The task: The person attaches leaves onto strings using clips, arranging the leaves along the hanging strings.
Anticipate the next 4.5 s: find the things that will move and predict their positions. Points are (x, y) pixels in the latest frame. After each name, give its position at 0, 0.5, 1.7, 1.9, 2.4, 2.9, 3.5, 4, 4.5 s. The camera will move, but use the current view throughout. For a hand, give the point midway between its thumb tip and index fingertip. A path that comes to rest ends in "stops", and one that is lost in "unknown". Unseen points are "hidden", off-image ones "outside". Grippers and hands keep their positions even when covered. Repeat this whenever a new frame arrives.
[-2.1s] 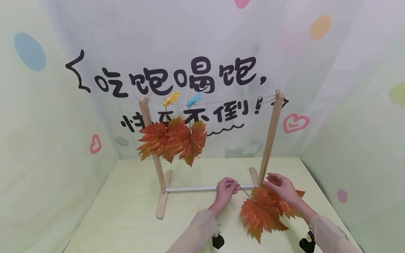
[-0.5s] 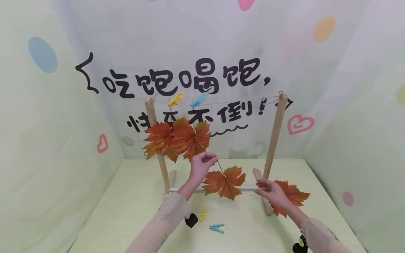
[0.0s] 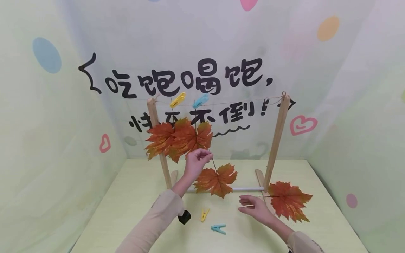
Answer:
orange maple leaf: (217, 180) (217, 176) (217, 178) (218, 176) (223, 174) (230, 171) (228, 161) (226, 150) (231, 147)
blue clothespin: (218, 228) (218, 228) (219, 227) (222, 226) (229, 213) (234, 203) (248, 168) (248, 144) (247, 130)
left hand: (205, 154) (204, 152) (210, 147) (211, 146) (212, 143) (220, 138) (219, 126) (218, 112) (219, 109)
right hand: (232, 201) (219, 214) (217, 227) (219, 224) (226, 211) (233, 201) (245, 166) (247, 143) (246, 128)

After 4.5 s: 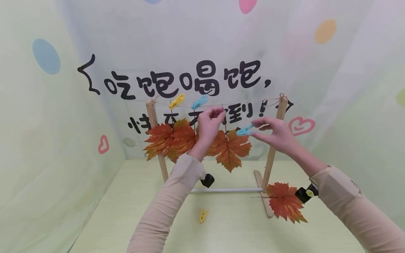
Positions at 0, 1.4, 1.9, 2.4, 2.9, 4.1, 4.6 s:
orange maple leaf: (229, 148) (228, 147) (228, 148) (227, 145) (227, 144) (223, 146) (221, 145)
blue clothespin: (245, 131) (234, 101) (231, 101) (230, 99) (228, 101) stops
left hand: (218, 110) (217, 108) (217, 108) (216, 108) (216, 109) (215, 113) (231, 126)
right hand: (244, 129) (232, 99) (229, 98) (228, 96) (225, 98) (236, 102) (249, 118)

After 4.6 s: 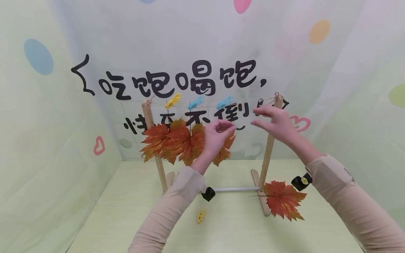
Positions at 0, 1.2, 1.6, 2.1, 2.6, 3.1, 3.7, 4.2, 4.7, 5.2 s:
orange maple leaf: (283, 199) (283, 199) (283, 199) (283, 199) (283, 199) (283, 199) (283, 199) (281, 205) (273, 206) (264, 203)
left hand: (227, 126) (240, 170) (242, 184) (242, 197) (241, 197) (244, 197) (246, 197) (244, 199) (239, 185) (233, 179)
right hand: (245, 118) (261, 161) (262, 168) (262, 173) (262, 178) (262, 181) (266, 183) (266, 183) (263, 183) (259, 183)

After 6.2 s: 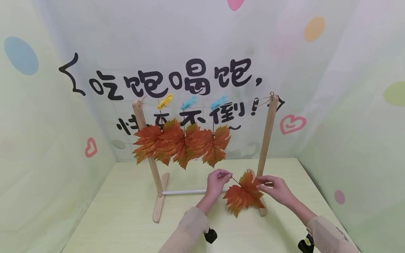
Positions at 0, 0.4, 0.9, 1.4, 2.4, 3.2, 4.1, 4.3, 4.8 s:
orange maple leaf: (244, 194) (230, 192) (221, 186) (216, 182) (206, 186) (203, 188) (204, 195) stops
yellow clothespin: (196, 217) (196, 217) (196, 217) (196, 217) (196, 217) (197, 218) (213, 226) stops
left hand: (224, 174) (216, 170) (211, 165) (206, 164) (197, 167) (195, 168) (198, 167) stops
right hand: (249, 183) (242, 185) (221, 200) (208, 208) (193, 214) (195, 218) (213, 225) stops

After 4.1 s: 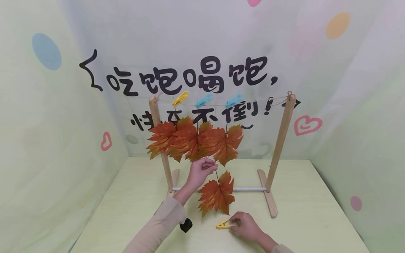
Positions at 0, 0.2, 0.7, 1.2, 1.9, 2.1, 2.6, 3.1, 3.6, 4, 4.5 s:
orange maple leaf: (217, 193) (217, 193) (215, 195) (218, 193) (223, 194) (224, 193) (218, 200) (226, 199) (237, 188) (247, 181) (247, 171)
yellow clothespin: (223, 225) (223, 224) (223, 225) (225, 224) (228, 219) (229, 215) (240, 196) (257, 175) (270, 157) (275, 148) (277, 142)
left hand: (209, 165) (211, 165) (211, 166) (212, 168) (216, 170) (216, 170) (221, 170) (228, 166) (236, 156) (244, 147) (247, 145)
right hand: (222, 223) (222, 221) (219, 224) (222, 224) (225, 219) (226, 215) (238, 195) (254, 176) (268, 159) (273, 149) (276, 143)

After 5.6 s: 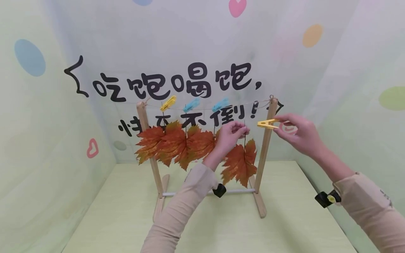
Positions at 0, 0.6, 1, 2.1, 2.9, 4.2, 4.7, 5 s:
orange maple leaf: (241, 162) (241, 150) (241, 149) (242, 142) (242, 140) (240, 140) (239, 144) (239, 144)
yellow clothespin: (267, 124) (268, 119) (268, 114) (256, 99) stops
left hand: (240, 128) (240, 115) (240, 111) (240, 108) (240, 108) (240, 109) (235, 114) (236, 117)
right hand: (267, 125) (268, 120) (268, 116) (255, 99) (251, 96) (250, 97) (253, 98) (257, 99)

